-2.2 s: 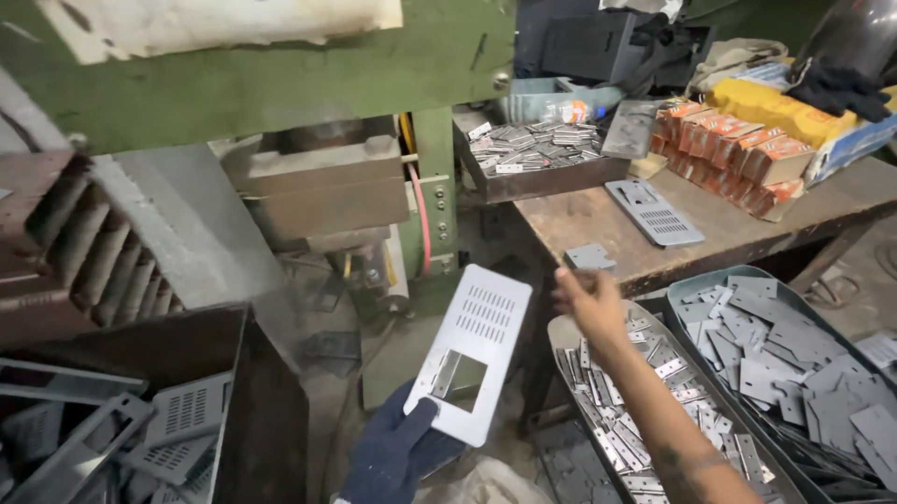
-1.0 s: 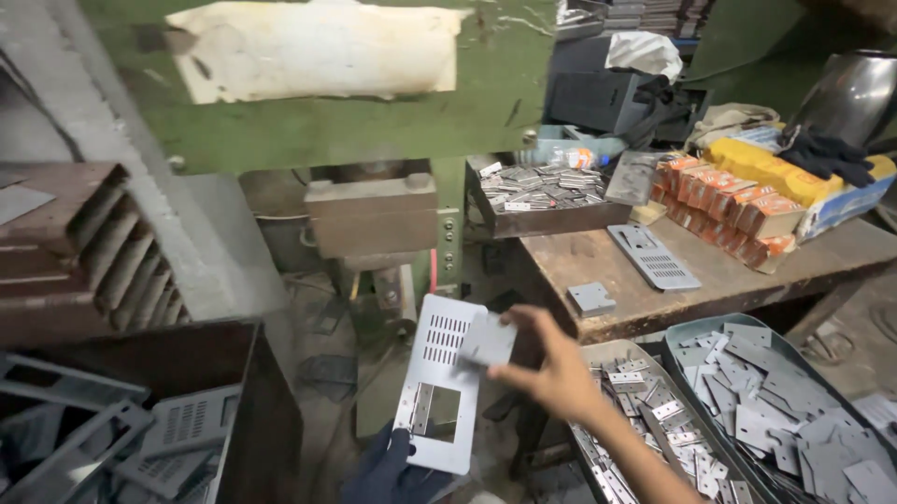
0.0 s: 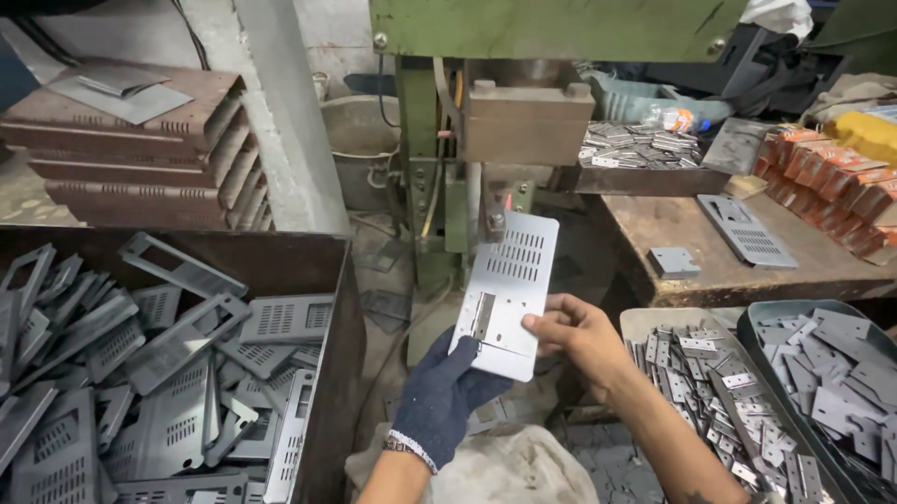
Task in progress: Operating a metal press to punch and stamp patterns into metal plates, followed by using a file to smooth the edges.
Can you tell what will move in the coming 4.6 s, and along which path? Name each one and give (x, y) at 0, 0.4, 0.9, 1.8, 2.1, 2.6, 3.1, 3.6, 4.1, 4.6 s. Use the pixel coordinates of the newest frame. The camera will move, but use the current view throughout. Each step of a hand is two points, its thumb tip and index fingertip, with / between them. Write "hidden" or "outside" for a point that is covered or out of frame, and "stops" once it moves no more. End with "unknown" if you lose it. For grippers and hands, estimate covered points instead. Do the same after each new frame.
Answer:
slotted gray metal panel with hinge: (506, 293) (505, 295) (512, 307) (510, 312) (510, 310) (510, 310) (510, 310) (510, 310) (549, 282) (513, 222)
small gray metal plate: (512, 323) (513, 327) (507, 337) (504, 342) (503, 340) (504, 341) (503, 341) (503, 341) (541, 311) (517, 234)
left hand: (469, 339)/(480, 322) (467, 343)/(477, 328) (473, 351)/(481, 337) (470, 360)/(478, 347) (472, 359)/(479, 349) (470, 358)/(480, 349) (470, 357)/(477, 348) (472, 360)/(476, 348) (508, 327)/(513, 316) (492, 246)/(496, 244)
right hand: (531, 320)/(530, 310) (531, 321)/(533, 318) (516, 340)/(532, 334) (531, 320)/(532, 320) (531, 319)/(532, 319) (529, 321)/(533, 319) (529, 322)/(532, 321) (530, 322)/(532, 321) (574, 297)/(575, 294) (537, 211)/(539, 220)

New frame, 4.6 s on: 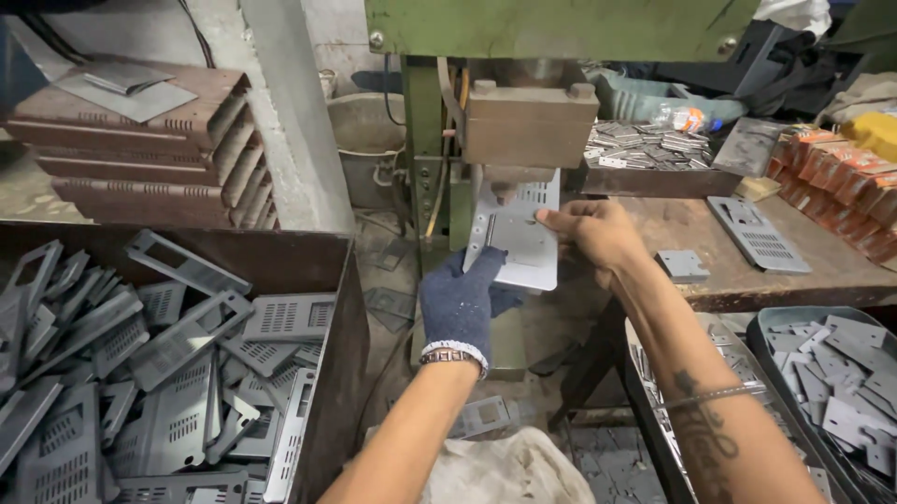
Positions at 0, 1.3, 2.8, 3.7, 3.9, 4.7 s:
slotted gray metal panel with hinge: (516, 224) (518, 217) (537, 209) hidden hidden hidden
small gray metal plate: (520, 237) (524, 224) (541, 230) hidden hidden hidden
flat file with pale handle: (757, 458) (757, 458) (757, 458) (757, 458) (732, 382) (510, 209)
left hand: (493, 249)/(499, 247) (513, 255)/(481, 221) (528, 280)/(512, 236) (462, 346)/(457, 318) (453, 288)/(453, 273) (460, 175)/(461, 180)
right hand: (541, 213)/(542, 222) (553, 200)/(552, 203) (574, 196)/(562, 197) (772, 478)/(793, 467) (717, 394)/(727, 375) (542, 267)/(540, 232)

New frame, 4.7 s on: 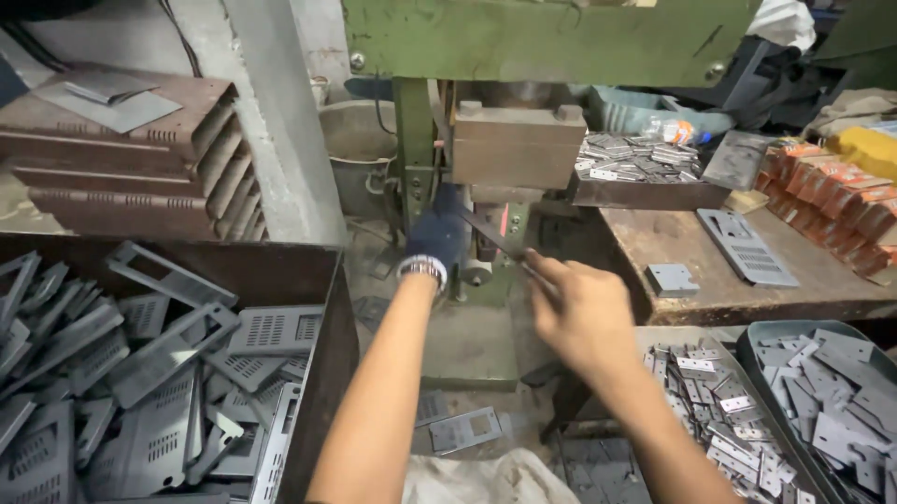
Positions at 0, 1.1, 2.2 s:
left hand: (455, 193)/(456, 196) (449, 186)/(451, 205) (429, 227)/(429, 197)
right hand: (538, 290)/(535, 255) (528, 288)/(527, 258) (531, 265)/(535, 250)

